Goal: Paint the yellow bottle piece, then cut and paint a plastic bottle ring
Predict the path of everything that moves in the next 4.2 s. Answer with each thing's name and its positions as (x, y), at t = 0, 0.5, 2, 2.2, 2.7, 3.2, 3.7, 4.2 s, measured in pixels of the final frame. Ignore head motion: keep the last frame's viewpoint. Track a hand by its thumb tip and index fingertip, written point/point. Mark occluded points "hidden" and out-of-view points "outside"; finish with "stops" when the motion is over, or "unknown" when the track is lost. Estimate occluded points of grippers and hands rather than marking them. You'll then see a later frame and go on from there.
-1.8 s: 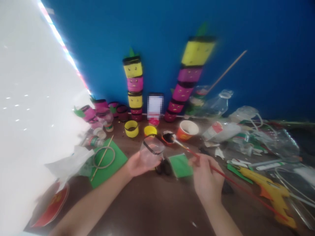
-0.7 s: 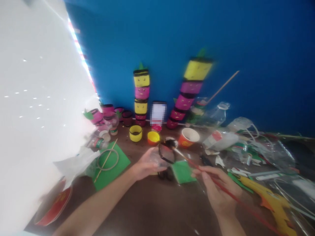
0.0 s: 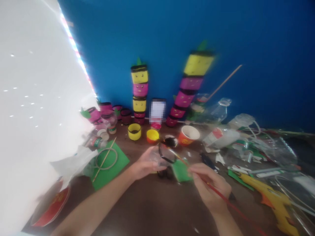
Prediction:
clear plastic bottle ring with black rim: (163, 155) (163, 155) (156, 150) stops
long red paintbrush: (213, 188) (214, 189) (244, 151) (248, 149) (218, 171) (211, 173) (212, 173) (217, 173)
left hand: (158, 165)/(161, 149) (158, 166)/(162, 149) (147, 144)/(161, 153) (147, 145)/(160, 153) (160, 155)/(153, 151) stops
right hand: (193, 172)/(191, 173) (193, 172)/(190, 173) (213, 137)/(214, 138) (220, 138)/(217, 138) (199, 159)/(199, 159) (191, 161)/(191, 161) (191, 160)/(192, 161) (199, 159)/(197, 159)

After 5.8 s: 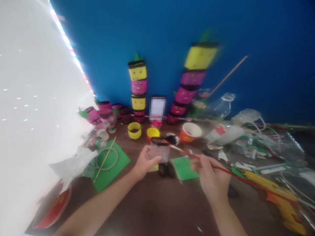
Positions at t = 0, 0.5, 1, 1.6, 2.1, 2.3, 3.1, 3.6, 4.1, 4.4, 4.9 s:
long red paintbrush: (222, 170) (227, 174) (216, 177) (217, 177) (220, 175) (222, 175) (213, 162) (215, 166) (216, 171) (215, 176) (213, 177)
left hand: (162, 157)/(155, 151) (162, 157)/(156, 151) (164, 159)/(157, 152) (162, 158)/(156, 151) (161, 156)/(155, 150) (160, 155)/(155, 150) (148, 145)/(155, 141) (158, 155)/(157, 145) (160, 155)/(157, 147) (161, 157)/(155, 147) (161, 157)/(155, 147)
right hand: (200, 156)/(199, 158) (207, 161)/(204, 160) (192, 165)/(191, 162) (192, 163)/(191, 161) (195, 161)/(193, 160) (196, 160)/(195, 159) (186, 146)/(185, 148) (189, 148)/(189, 149) (196, 157)/(194, 158) (191, 161)/(189, 160) (189, 160)/(187, 159)

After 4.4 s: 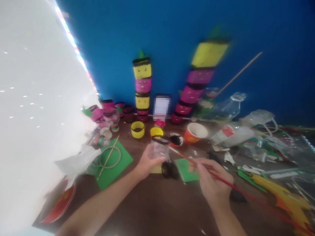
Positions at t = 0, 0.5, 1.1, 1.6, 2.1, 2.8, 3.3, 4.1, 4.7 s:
left hand: (165, 158)/(159, 147) (165, 158)/(158, 147) (166, 159)/(158, 148) (165, 158)/(158, 148) (165, 158)/(160, 147) (163, 158)/(165, 148) stops
right hand: (196, 164)/(194, 162) (194, 162)/(192, 161) (193, 165)/(191, 164) (194, 162)/(192, 162) (195, 162)/(194, 161) (198, 162)/(197, 161) (200, 162)/(199, 160) (203, 162)/(201, 162) (195, 162)/(194, 160)

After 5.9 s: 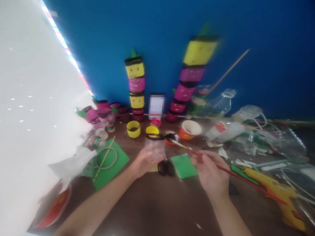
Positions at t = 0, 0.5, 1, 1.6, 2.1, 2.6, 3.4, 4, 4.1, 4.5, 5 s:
long red paintbrush: (225, 170) (219, 165) (217, 164) (220, 163) (227, 169) (213, 171) (228, 169) (212, 163) (211, 162) (219, 167) (213, 169)
left hand: (152, 153)/(158, 144) (155, 157)/(161, 147) (156, 158)/(163, 147) (155, 156)/(162, 147) (154, 154)/(159, 145) (157, 157)/(158, 147) (149, 149)/(156, 145) (151, 148)/(153, 144) (152, 149)/(153, 143) (153, 149)/(153, 143) (155, 151)/(154, 143)
right hand: (202, 155)/(200, 153) (194, 154)/(194, 156) (194, 153)/(192, 154) (196, 152)/(196, 153) (202, 155)/(202, 155) (189, 160)/(188, 156) (199, 153)/(199, 151) (182, 146)/(181, 146) (183, 147)/(182, 147) (199, 154)/(196, 153) (190, 157)/(188, 153)

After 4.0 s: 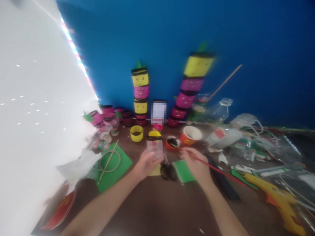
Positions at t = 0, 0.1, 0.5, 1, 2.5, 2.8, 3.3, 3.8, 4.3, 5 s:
long red paintbrush: (213, 167) (212, 166) (219, 171) (214, 173) (217, 175) (220, 174) (219, 175) (222, 176) (219, 175) (218, 169)
left hand: (155, 152)/(156, 148) (156, 153)/(156, 147) (157, 153)/(156, 147) (158, 155)/(157, 147) (157, 155)/(158, 148) (155, 155)/(159, 149) (154, 155)/(162, 150) (153, 154)/(162, 150) (153, 154)/(161, 150) (148, 148)/(161, 150)
right hand: (184, 151)/(183, 151) (185, 151)/(184, 151) (200, 158)/(198, 158) (192, 161)/(189, 157) (196, 161)/(193, 158) (199, 160)/(197, 158) (198, 161)/(196, 159) (199, 162)/(197, 160) (198, 161)/(195, 159) (196, 152)/(193, 152)

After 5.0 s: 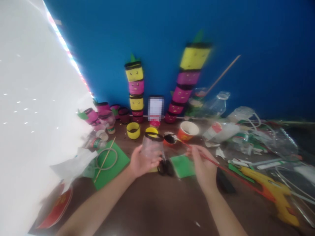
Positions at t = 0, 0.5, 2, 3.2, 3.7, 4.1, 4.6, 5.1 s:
long red paintbrush: (215, 163) (202, 159) (214, 167) (219, 166) (221, 167) (211, 168) (212, 168) (219, 167)
left hand: (144, 145)/(157, 146) (151, 151)/(158, 146) (158, 156)/(157, 145) (155, 156)/(158, 145) (155, 155)/(157, 145) (159, 156)/(156, 146) (158, 157)/(157, 145) (152, 155)/(158, 146)
right hand: (193, 147)/(190, 147) (180, 145)/(179, 146) (194, 155)/(191, 154) (197, 153)/(196, 153) (199, 154)/(197, 153) (192, 157)/(189, 156) (191, 157)/(188, 155) (195, 153)/(193, 153)

